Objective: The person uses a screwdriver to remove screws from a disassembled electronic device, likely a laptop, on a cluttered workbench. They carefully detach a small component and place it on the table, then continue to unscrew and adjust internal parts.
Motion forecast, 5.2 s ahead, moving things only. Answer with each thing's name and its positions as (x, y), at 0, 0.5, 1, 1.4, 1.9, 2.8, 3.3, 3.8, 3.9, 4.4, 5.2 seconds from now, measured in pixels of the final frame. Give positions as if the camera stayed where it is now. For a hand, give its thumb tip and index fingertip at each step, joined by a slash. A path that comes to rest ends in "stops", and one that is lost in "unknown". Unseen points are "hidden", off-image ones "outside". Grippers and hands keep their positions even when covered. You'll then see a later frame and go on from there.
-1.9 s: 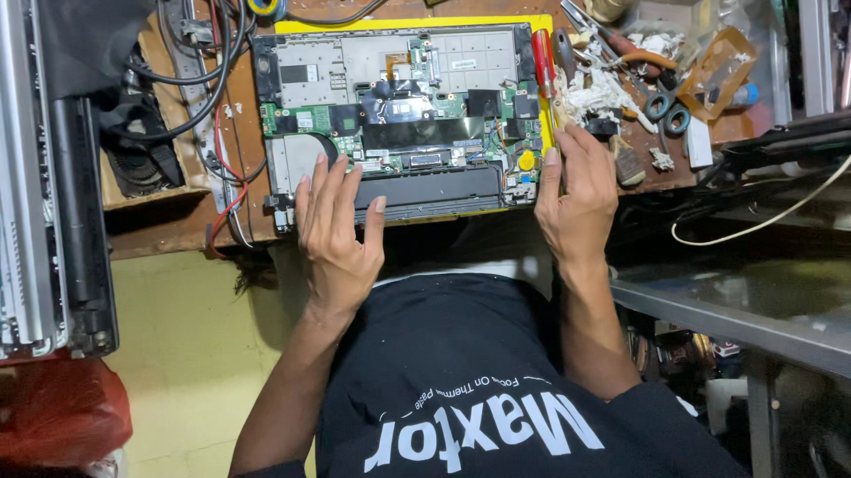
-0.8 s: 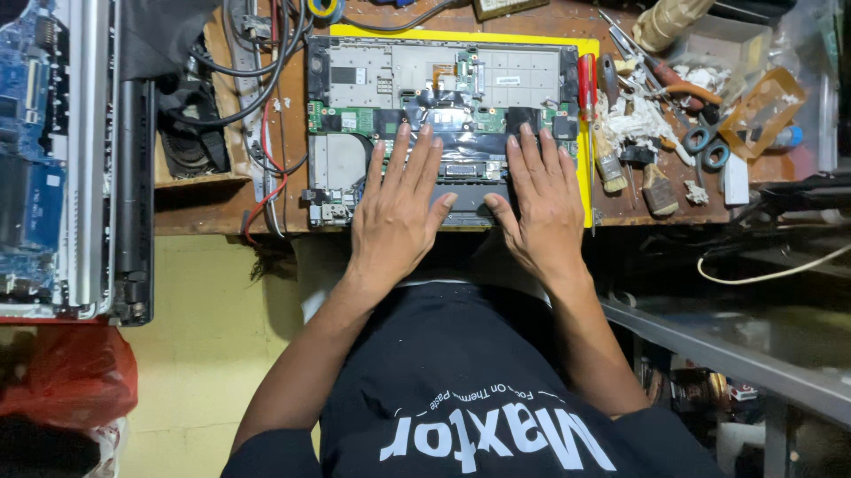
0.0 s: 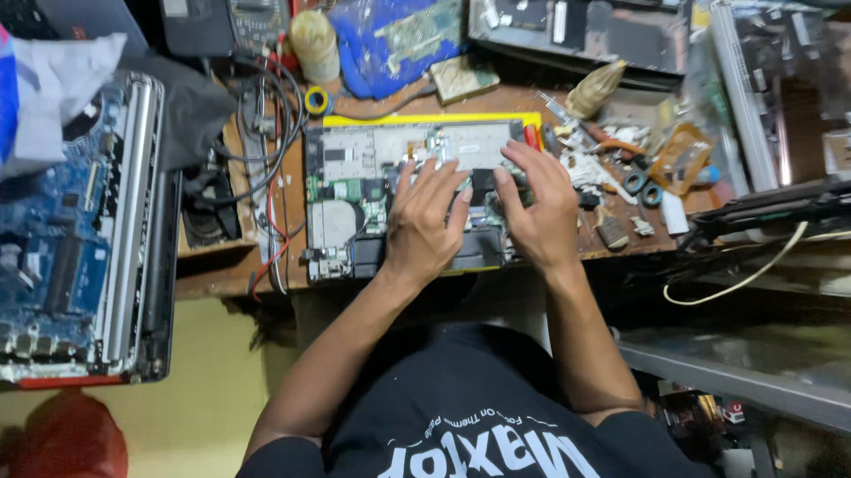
small silver metal bracket: hidden hidden outside (494, 43) (517, 174) (543, 203) (535, 206) (529, 205) (530, 204) (530, 206) (542, 212)
left hand: (473, 193)/(464, 170) (486, 161)/(483, 167) (471, 171)/(470, 168) (461, 164)/(465, 158) (502, 176)/(500, 175) (526, 204)/(514, 216) (520, 204)/(532, 196) (521, 211)/(526, 195) (519, 208)/(526, 192) (516, 210)/(523, 195) (531, 208)/(539, 193)
right hand: (490, 176)/(498, 147) (508, 69)/(508, 64) (482, 12)/(490, 4) (488, 43)/(494, 43) (543, 175)/(530, 177) (554, 211)/(553, 203) (558, 199)/(548, 192) (543, 198)/(535, 194) (553, 202)/(544, 193) (537, 222)/(537, 200) (548, 220)/(546, 202)

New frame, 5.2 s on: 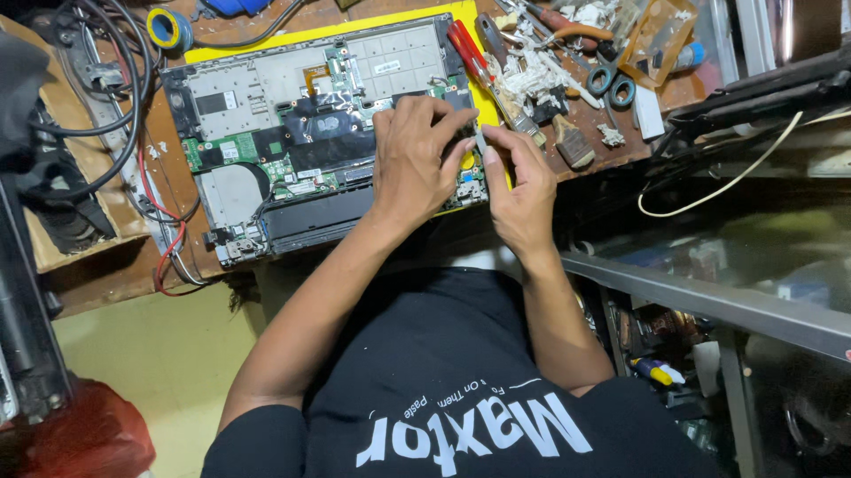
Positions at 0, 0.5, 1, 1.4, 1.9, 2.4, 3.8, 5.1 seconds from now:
left hand: (467, 137)/(475, 115) (466, 138)/(466, 128) (465, 138)/(464, 132) (465, 139)/(465, 132) (461, 137)/(464, 133) (446, 138)/(460, 118) (453, 139)/(465, 133) (476, 146)/(473, 121)
right hand: (489, 149)/(484, 126) (485, 149)/(486, 132) (494, 147)/(490, 131) (492, 150)/(488, 138) (493, 150)/(487, 140) (491, 152)/(487, 141) (484, 136)/(485, 141) (511, 149)/(483, 139)

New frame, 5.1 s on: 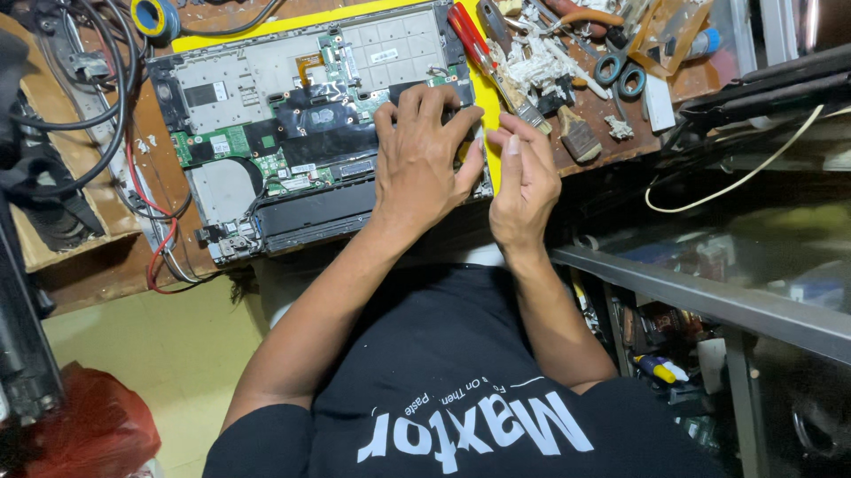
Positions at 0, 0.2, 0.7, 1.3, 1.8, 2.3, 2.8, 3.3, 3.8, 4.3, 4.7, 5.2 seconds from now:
left hand: (479, 141)/(475, 115) (478, 141)/(475, 114) (466, 140)/(479, 117) (438, 137)/(460, 108) (436, 131)/(464, 116) (438, 132)/(465, 116) (438, 133)/(464, 113) (441, 133)/(465, 116) (485, 138)/(472, 113) (480, 137)/(468, 121) (467, 134)/(471, 125) (461, 132)/(479, 118)
right hand: (515, 145)/(486, 134) (521, 149)/(487, 139) (511, 155)/(490, 139) (504, 155)/(489, 130) (487, 142)/(479, 120) (498, 146)/(480, 120) (484, 133)/(486, 122) (481, 135)/(492, 129) (510, 141)/(504, 130) (510, 142)/(503, 131) (503, 145)/(497, 133) (493, 135)/(496, 125)

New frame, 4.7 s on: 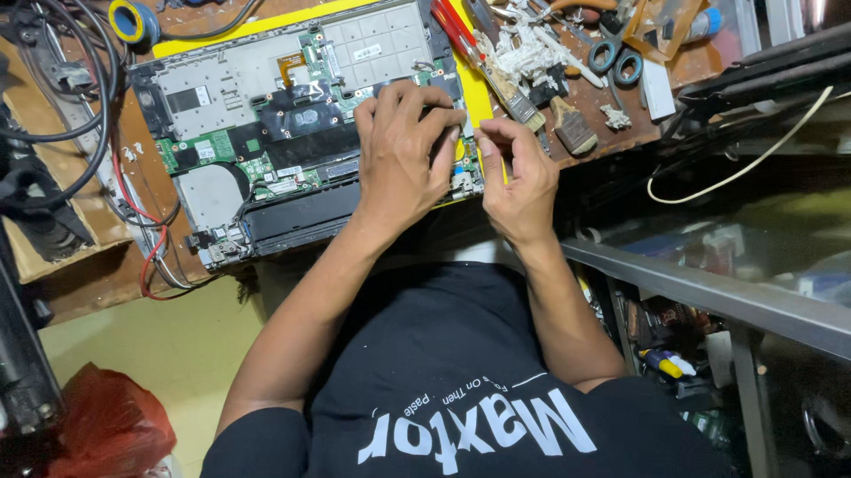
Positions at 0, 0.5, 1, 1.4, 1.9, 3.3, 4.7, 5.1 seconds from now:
left hand: (453, 130)/(456, 121) (446, 129)/(464, 113) (438, 137)/(466, 108) (433, 143)/(467, 107) (436, 139)/(469, 107) (463, 126)/(462, 113) (461, 135)/(449, 120) (461, 135)/(457, 128)
right hand: (490, 140)/(484, 128) (481, 130)/(483, 120) (484, 127)/(484, 120) (485, 124)/(484, 118) (487, 125)/(485, 117) (475, 132)/(490, 114) (471, 133)/(483, 112) (469, 134)/(475, 111)

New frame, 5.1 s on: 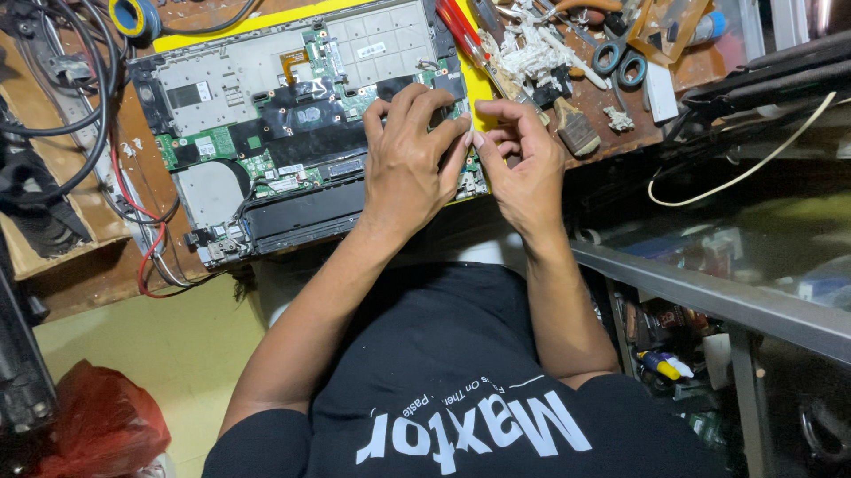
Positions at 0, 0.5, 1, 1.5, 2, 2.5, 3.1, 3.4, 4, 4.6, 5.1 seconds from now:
red-handled screwdriver: (473, 46) (473, 46) (473, 46) (473, 46) (473, 46) (473, 46) (484, 50) (488, 46) (580, 20) (616, 95) (619, 108)
left hand: (467, 134)/(463, 127) (463, 135)/(461, 122) (466, 147)/(465, 124) (460, 154)/(464, 124) (463, 155)/(464, 131) (456, 162)/(457, 130) (459, 163)/(462, 133) (461, 167)/(466, 134) (459, 162)/(462, 136) (476, 171)/(474, 146) (465, 163)/(469, 157)
right hand: (474, 133)/(481, 110) (481, 134)/(475, 101) (477, 154)/(498, 99) (497, 135)/(494, 112) (477, 142)/(471, 129) (541, 121)/(528, 115) (534, 128)/(542, 129) (542, 122)/(541, 126) (579, 92)/(563, 106) (528, 131)/(540, 124) (518, 136)/(531, 131)

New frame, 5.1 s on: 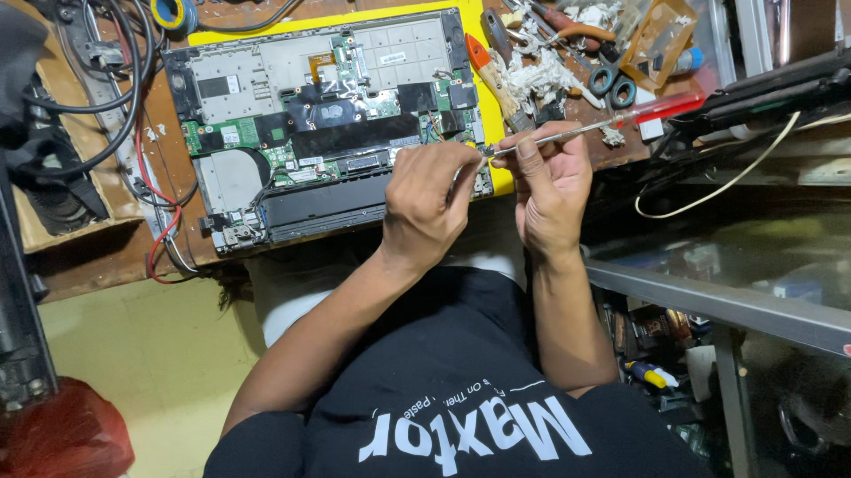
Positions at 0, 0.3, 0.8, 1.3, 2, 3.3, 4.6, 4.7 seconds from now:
red-handled screwdriver: (616, 119) (626, 139) (639, 166) (641, 170) (590, 126) (534, 100) (626, 86) (615, 90)
left hand: (478, 161)/(483, 154) (474, 154)/(476, 154) (459, 149)/(465, 143) (463, 153)/(467, 149) (433, 163)/(471, 119) (511, 157)/(524, 130) (466, 174)/(458, 117) (465, 170)/(456, 114)
right hand: (525, 141)/(537, 138) (530, 144)/(543, 144) (548, 149)/(562, 151) (542, 153)/(560, 157) (505, 147)/(513, 149) (510, 117)/(536, 90) (550, 105)/(570, 87) (549, 106)/(567, 93)

